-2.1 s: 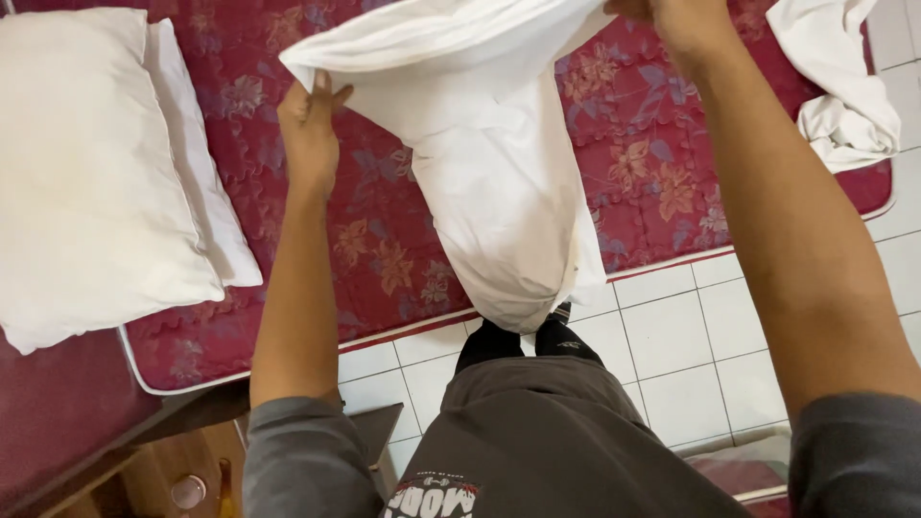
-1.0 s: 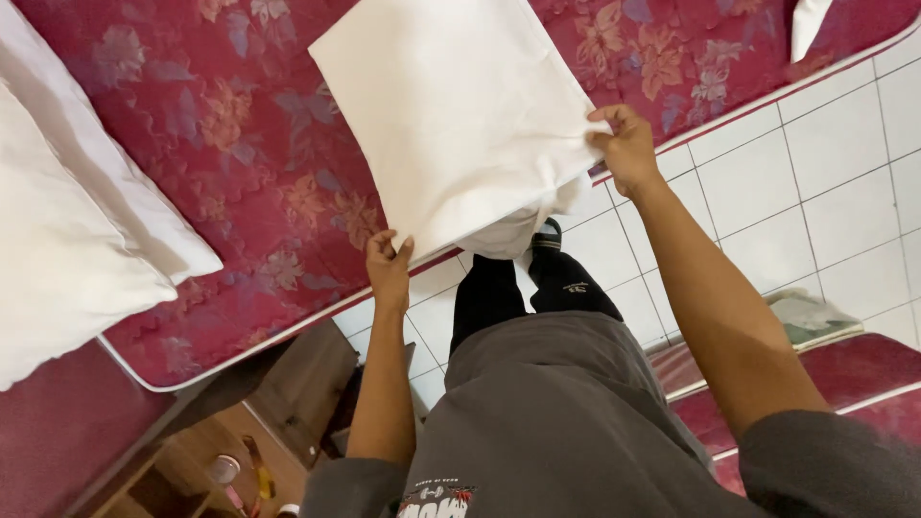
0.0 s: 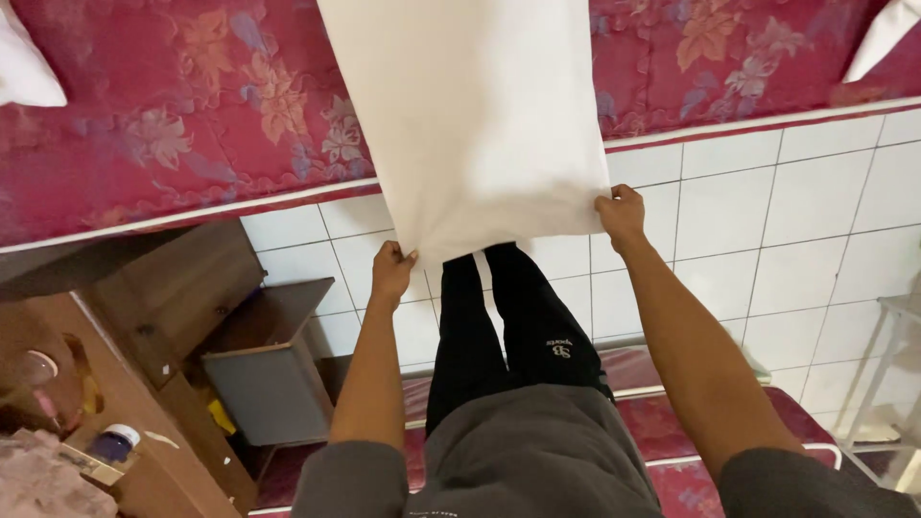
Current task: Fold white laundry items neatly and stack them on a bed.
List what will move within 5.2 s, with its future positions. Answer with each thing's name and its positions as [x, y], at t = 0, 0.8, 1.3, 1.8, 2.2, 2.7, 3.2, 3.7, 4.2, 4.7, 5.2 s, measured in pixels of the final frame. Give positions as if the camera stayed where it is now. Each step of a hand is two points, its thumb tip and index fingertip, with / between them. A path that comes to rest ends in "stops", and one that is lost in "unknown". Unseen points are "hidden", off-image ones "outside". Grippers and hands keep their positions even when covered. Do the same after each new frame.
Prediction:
large white sheet: [475, 108] [474, 109] [477, 100] [538, 18] outside outside [414, 44] [409, 77] [420, 83] [432, 63] [432, 63]
left hand: [417, 253]/[406, 253] [449, 186]/[442, 181] [377, 159]/[298, 91] [398, 183]/[427, 156] [326, 179]/[340, 179] [320, 92]/[314, 97] [300, 153]/[311, 170] [335, 163]/[359, 176] [324, 149]/[340, 156] [332, 123]/[306, 121] [400, 77]/[360, 47]
right hand: [600, 204]/[600, 201] [554, 172]/[548, 163] [660, 74]/[634, 48] outside [257, 10]/[261, 11] [426, 77]/[425, 56] [381, 30]/outside outside outside outside [404, 43]/outside

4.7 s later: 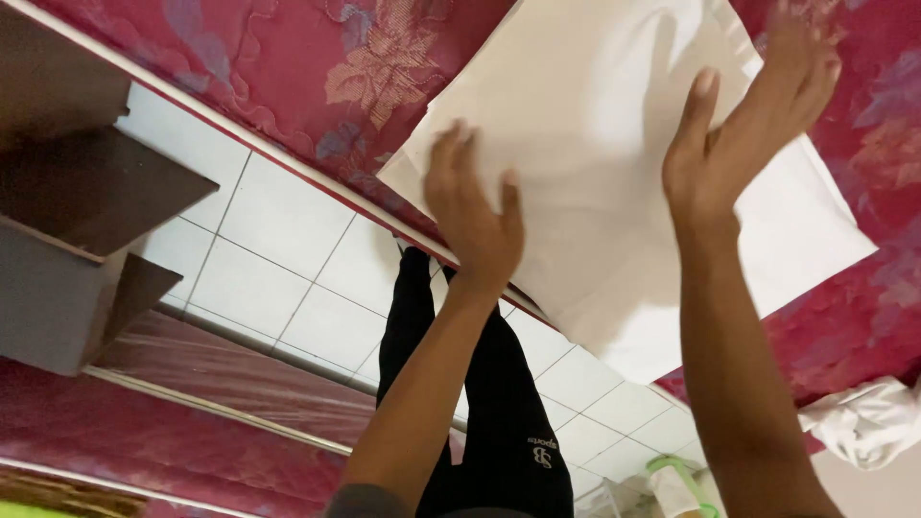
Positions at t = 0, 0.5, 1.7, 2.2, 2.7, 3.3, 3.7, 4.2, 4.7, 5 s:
large white sheet: [612, 173] [612, 173] [602, 160] [588, 131] [588, 131] [631, 153] [699, 193] [699, 193] [659, 131] [633, 110]
left hand: [516, 171]/[481, 134] [584, 161]/[589, 103] outside [592, 60]/outside [487, 141]/[527, 110] [469, 56]/[487, 66] [544, 96]/[560, 59] [504, 105]/[492, 35] [486, 124]/[467, 60] [462, 121]/[415, 60]
right hand: [696, 71]/[757, 20] [610, 130]/[660, 87] [817, 210]/[789, 233] [664, 207]/[702, 178] [601, 252]/[635, 221] [650, 263]/[654, 267] [634, 230]/[669, 212] [663, 227]/[700, 216] [630, 19]/outside [600, 11]/outside

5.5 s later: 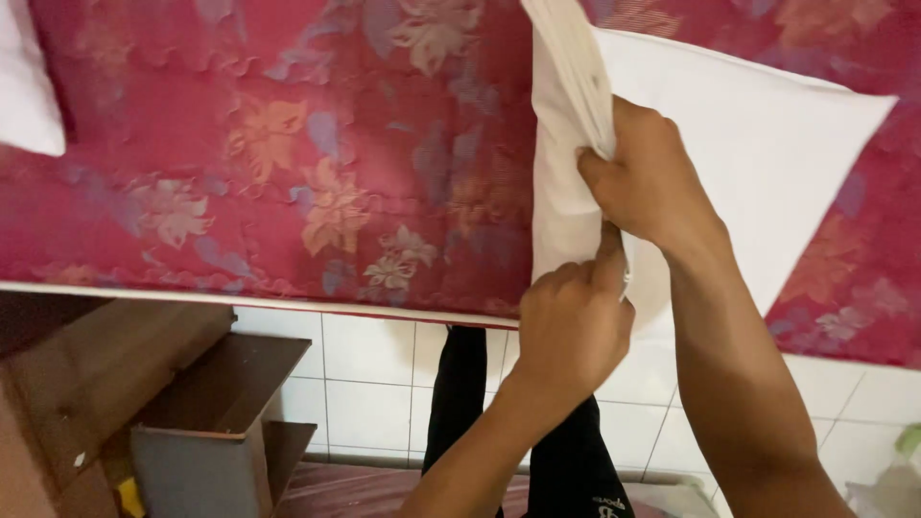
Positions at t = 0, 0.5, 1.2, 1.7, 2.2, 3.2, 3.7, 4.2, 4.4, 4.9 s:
large white sheet: [691, 165] [664, 168] [714, 118] [666, 163] [658, 159] [658, 144] [671, 118] [663, 147] [659, 161] [663, 163]
left hand: [620, 299]/[609, 218] [696, 336]/[697, 264] [650, 23]/outside [500, 148]/[461, 211] [591, 107]/[612, 49] [630, 140]/[668, 97] [641, 183]/[660, 151] [697, 83]/[675, 65] [621, 86]/[596, 79] [628, 79]/[612, 56]
right hand: [578, 159]/[587, 131] [719, 158]/[719, 149] [684, 205]/[715, 204] [716, 142]/[751, 127] [713, 143]/[737, 111] [716, 214]/[718, 183] [692, 115]/[683, 68] [763, 147]/[782, 125] [785, 142]/[786, 155] [805, 132]/[820, 139]

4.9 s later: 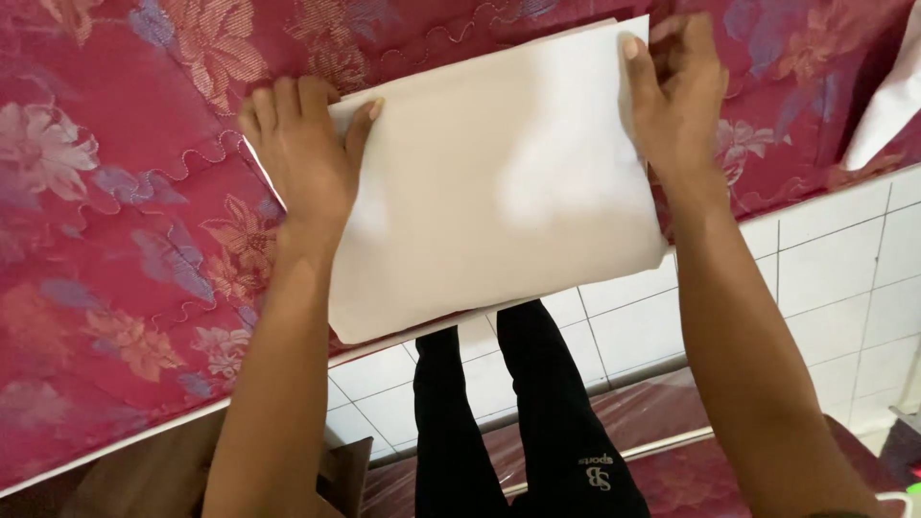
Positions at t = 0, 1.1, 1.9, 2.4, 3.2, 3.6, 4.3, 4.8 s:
large white sheet: [468, 180] [456, 158] [456, 158] [431, 174] [437, 195] [433, 498] outside outside
left hand: [380, 107]/[340, 100] [488, 213]/[462, 158] [378, 218]/[326, 170] [322, 185]/[265, 199] [296, 222]/[279, 209] outside outside outside
right hand: [634, 51]/[658, 51] [562, 226]/[596, 179] [523, 163]/[574, 95] [538, 128]/[604, 76] [563, 143]/[581, 99] [637, 411]/[643, 334] outside outside

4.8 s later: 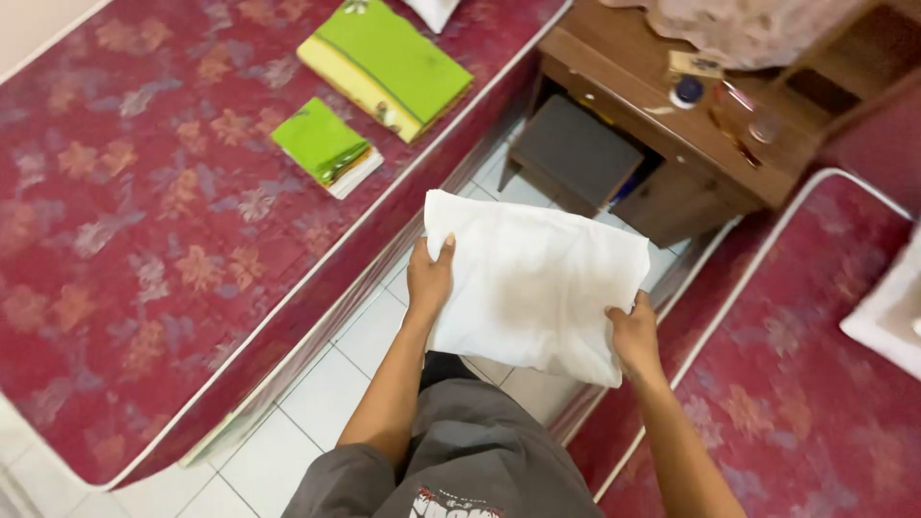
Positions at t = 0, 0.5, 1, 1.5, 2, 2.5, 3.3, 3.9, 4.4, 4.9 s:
large white sheet: [532, 288] [425, 203] [431, 176] [440, 178] [487, 162] [470, 153] [472, 153] [458, 158] [450, 161] [434, 91]
left hand: [451, 235]/[443, 242] [346, 175]/[340, 179] [355, 166]/[354, 177] [383, 216]/[389, 226] [475, 235]/[486, 237] [439, 199]/[422, 195] [442, 164]/[435, 163] [429, 200]/[420, 207] [419, 172]/[394, 167] [442, 146]/[428, 117]
right hand: [609, 303]/[618, 284] [501, 221]/[505, 210] [497, 187]/[492, 177] [475, 152]/[476, 144] [471, 125]/[471, 118] [504, 167]/[521, 156] [499, 176]/[499, 162] [498, 183]/[505, 188] [483, 182]/[492, 189] [462, 185]/[479, 169]

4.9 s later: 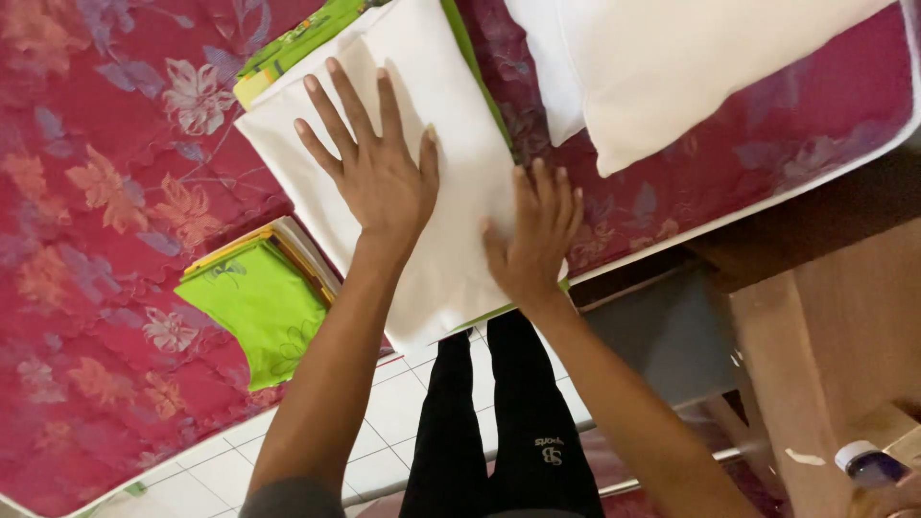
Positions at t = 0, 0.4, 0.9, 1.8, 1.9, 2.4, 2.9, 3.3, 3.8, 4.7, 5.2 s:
left hand: [436, 133]/[386, 75] [453, 138]/[411, 52] [417, 129]/[375, 66] [490, 339]/[469, 299] [510, 414]/[498, 371] outside/[569, 464] outside outside outside outside outside
right hand: [488, 217]/[525, 175] [437, 276]/[456, 224] [417, 288]/[469, 213] [515, 330]/[548, 284] [545, 369]/[581, 330] outside outside outside outside outside outside

